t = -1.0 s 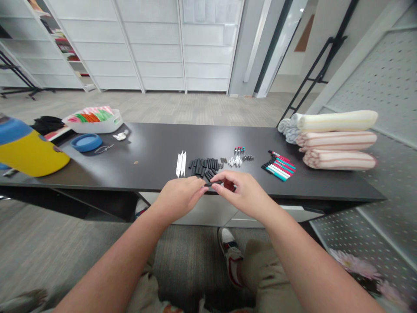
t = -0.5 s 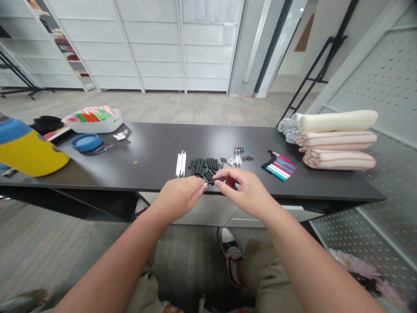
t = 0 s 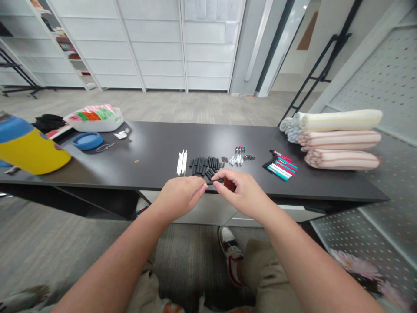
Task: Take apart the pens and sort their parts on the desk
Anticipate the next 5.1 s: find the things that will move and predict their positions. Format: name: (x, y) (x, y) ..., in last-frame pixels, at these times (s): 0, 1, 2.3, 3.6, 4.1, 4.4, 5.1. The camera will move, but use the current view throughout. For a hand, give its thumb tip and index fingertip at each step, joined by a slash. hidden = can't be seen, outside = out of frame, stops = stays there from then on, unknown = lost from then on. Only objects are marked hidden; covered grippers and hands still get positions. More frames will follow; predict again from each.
teal pen barrel: hidden hidden hidden (171, 174) (170, 176) (168, 177) (179, 187)
black pen grip: (216, 182) (217, 180) (222, 171) (205, 186) (190, 183) (182, 182) hidden
white ink refill: (207, 187) (206, 185) (206, 177) (182, 160) (181, 162) (180, 167) hidden
left hand: (205, 188)/(202, 190) (205, 188)/(201, 190) (200, 183)/(197, 186) (182, 165)/(185, 168) (180, 168)/(182, 172) (178, 171)/(179, 176) (189, 182)/(191, 187)
right hand: (216, 185)/(213, 184) (217, 184)/(214, 181) (227, 174)/(225, 170) (207, 191)/(204, 188) (190, 188)/(189, 187) (184, 185)/(185, 183) (193, 176)/(191, 178)

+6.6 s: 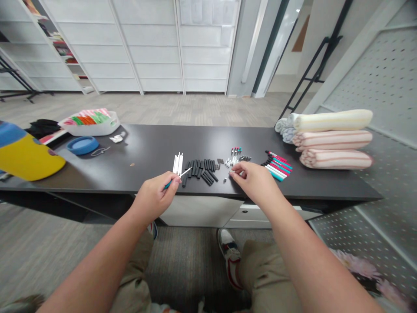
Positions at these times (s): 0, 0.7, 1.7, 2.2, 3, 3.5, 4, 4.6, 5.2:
right hand: (233, 175)/(233, 173) (236, 175)/(237, 176) (254, 157)/(252, 162) (259, 152)/(251, 160) (230, 178)/(233, 178) (227, 170)/(230, 174) (229, 174)/(228, 175) (230, 174)/(228, 173) (230, 167)/(227, 166)

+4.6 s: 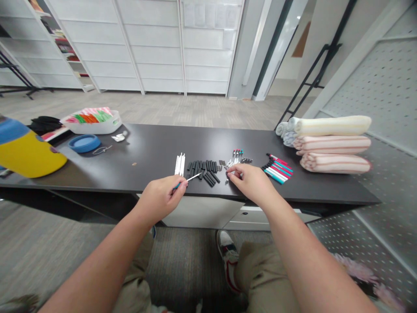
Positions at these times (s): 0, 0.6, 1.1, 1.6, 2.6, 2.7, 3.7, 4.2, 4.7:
teal pen barrel: (177, 186) (178, 187) (172, 184) (166, 182) (151, 181) (154, 182) (161, 179) (180, 186) (192, 175)
white ink refill: (194, 177) (194, 177) (205, 189) (201, 171) (180, 168) (180, 168) (179, 163) stops
left hand: (185, 184)/(184, 188) (185, 185)/(185, 188) (195, 195)/(196, 196) (176, 178)/(178, 180) (160, 176)/(162, 182) (162, 177)/(164, 182) (167, 176)/(168, 179) (180, 191)/(186, 170) (184, 180)/(184, 174)
right hand: (232, 175)/(229, 174) (233, 169)/(229, 167) (213, 188)/(212, 192) (215, 175)/(213, 179) (188, 170)/(187, 175) (189, 171)/(189, 175) (187, 166)/(187, 170) (180, 190)/(179, 185) (201, 177)/(201, 175)

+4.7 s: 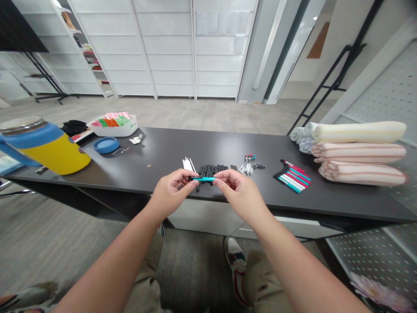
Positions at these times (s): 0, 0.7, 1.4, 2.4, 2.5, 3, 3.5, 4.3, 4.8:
teal pen barrel: (205, 179) (200, 175) (201, 173) (190, 179) (192, 180) (184, 171) (180, 171) (182, 172) (187, 169)
small white pen clicker part: hidden hidden hidden (203, 180) (205, 179) (217, 174) (242, 176) (241, 177) hidden
left hand: (197, 183)/(197, 177) (197, 171)/(187, 162) (199, 168)/(190, 161) (200, 176)/(205, 175) (205, 178)/(207, 176) (197, 171)/(197, 175) (192, 169)/(192, 173) (193, 170)/(193, 173) (197, 171)/(200, 173)
right hand: (214, 181)/(214, 179) (205, 183)/(205, 181) (204, 184)/(203, 182) (203, 184)/(202, 186) (204, 184)/(203, 186) (220, 178)/(217, 178) (245, 178)/(243, 178) (244, 178)/(243, 180) (221, 186)/(217, 186)

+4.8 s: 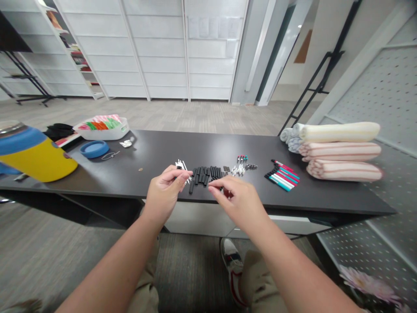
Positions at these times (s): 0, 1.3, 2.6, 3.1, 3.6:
teal pen barrel: (178, 172) hidden (186, 183) (192, 180) (204, 185)
small pen push button: hidden (227, 179) (244, 174) hidden hidden
left hand: (188, 173)/(192, 175) (199, 180)/(207, 181) (185, 173)/(194, 166) (193, 173)/(187, 161) (202, 181)/(197, 172)
right hand: (213, 188)/(210, 188) (227, 183)/(228, 186) (246, 177)/(246, 179) (226, 184)/(226, 184) (208, 195)/(207, 192)

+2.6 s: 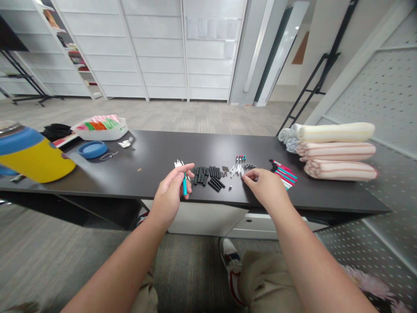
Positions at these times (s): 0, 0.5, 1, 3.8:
teal pen barrel: (185, 183) (191, 180) (203, 185) (275, 187)
left hand: (184, 173)/(193, 167) (192, 173)/(186, 161) (201, 181)/(196, 172) (218, 309)/(241, 302)
right hand: (245, 177)/(245, 179) (225, 184)/(225, 184) (207, 195)/(206, 192) (265, 164)/(266, 164)

